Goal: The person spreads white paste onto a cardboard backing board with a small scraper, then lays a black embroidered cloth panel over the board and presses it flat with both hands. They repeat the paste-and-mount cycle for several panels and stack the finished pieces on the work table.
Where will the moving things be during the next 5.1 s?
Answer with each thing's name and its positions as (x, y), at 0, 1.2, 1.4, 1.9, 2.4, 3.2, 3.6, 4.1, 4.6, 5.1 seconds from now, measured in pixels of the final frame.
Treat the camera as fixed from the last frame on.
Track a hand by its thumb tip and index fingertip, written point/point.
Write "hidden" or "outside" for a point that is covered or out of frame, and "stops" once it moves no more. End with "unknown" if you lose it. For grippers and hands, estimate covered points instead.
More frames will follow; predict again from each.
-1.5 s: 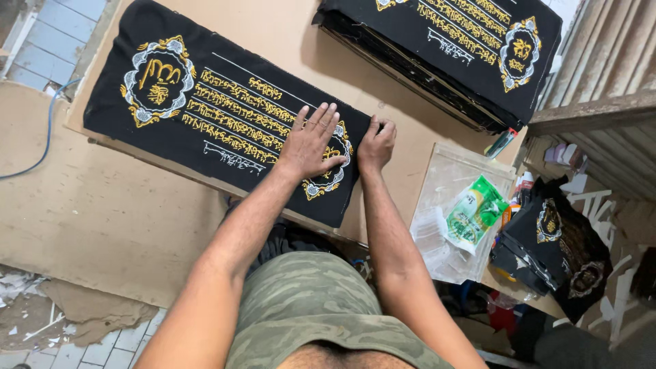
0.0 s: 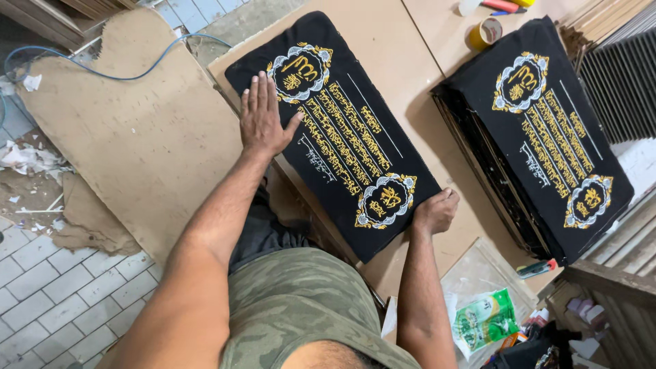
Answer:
black embroidered cloth panel: (333, 135) (331, 111) (330, 111) (340, 120) (341, 139) (340, 141) (338, 141) (340, 134) (341, 122) (340, 134)
left hand: (302, 115)/(267, 78) (268, 113)/(250, 65) (267, 114)/(250, 65) (260, 111)/(237, 53) (260, 118)/(251, 70) (317, 79)/(330, 29) (313, 79)/(326, 29) (309, 48)/(326, 21) outside/(326, 4) (319, 51)/(327, 27)
right hand: (449, 190)/(449, 193) (295, 36)/(313, 9) (295, 36)/(314, 9) (236, 90)/(250, 50) (360, 139)/(400, 138) (403, 179)/(440, 196) (402, 184)/(439, 198) (321, 77)/(364, 85) (228, 60)/(280, 42) (228, 92)/(246, 73)

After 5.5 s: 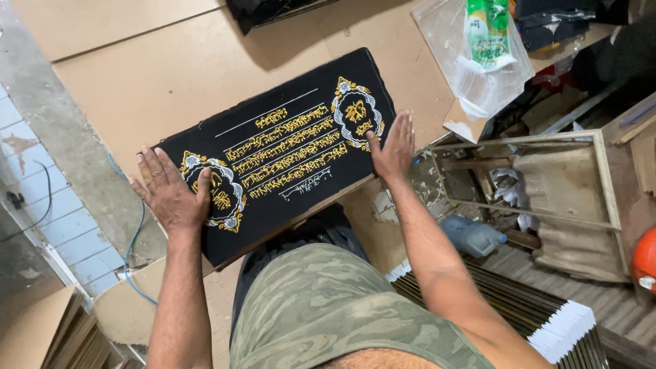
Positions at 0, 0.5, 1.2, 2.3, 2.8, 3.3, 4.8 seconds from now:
black embroidered cloth panel: (282, 157) (283, 152) (286, 149) (259, 158) (230, 184) (282, 170) hidden
left hand: (207, 169)/(155, 150) (278, 173)/(243, 144) (295, 171)/(256, 145) (316, 193)/(285, 176) (296, 207)/(288, 208) (314, 180)/(299, 182) unknown
right hand: (368, 131)/(397, 112) (279, 174)/(283, 124) (357, 110)/(379, 68) (317, 185)/(302, 159) unknown

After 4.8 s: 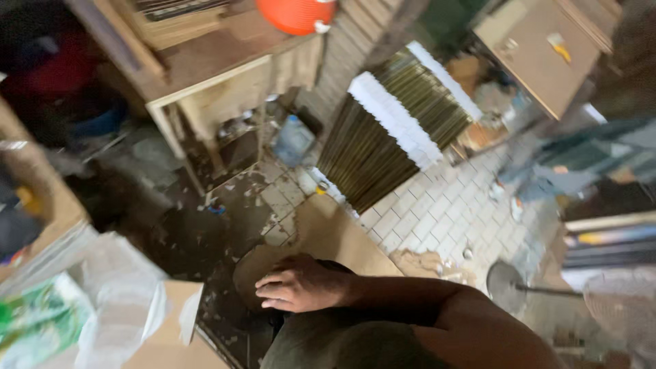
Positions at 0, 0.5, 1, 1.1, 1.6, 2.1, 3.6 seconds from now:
right hand: (271, 307)/(266, 295) (468, 100)/(450, 91) (595, 58)/(553, 39) (567, 81)/(530, 68) (471, 294)/(455, 309) (525, 342)/(498, 349) (521, 222)/(522, 226)

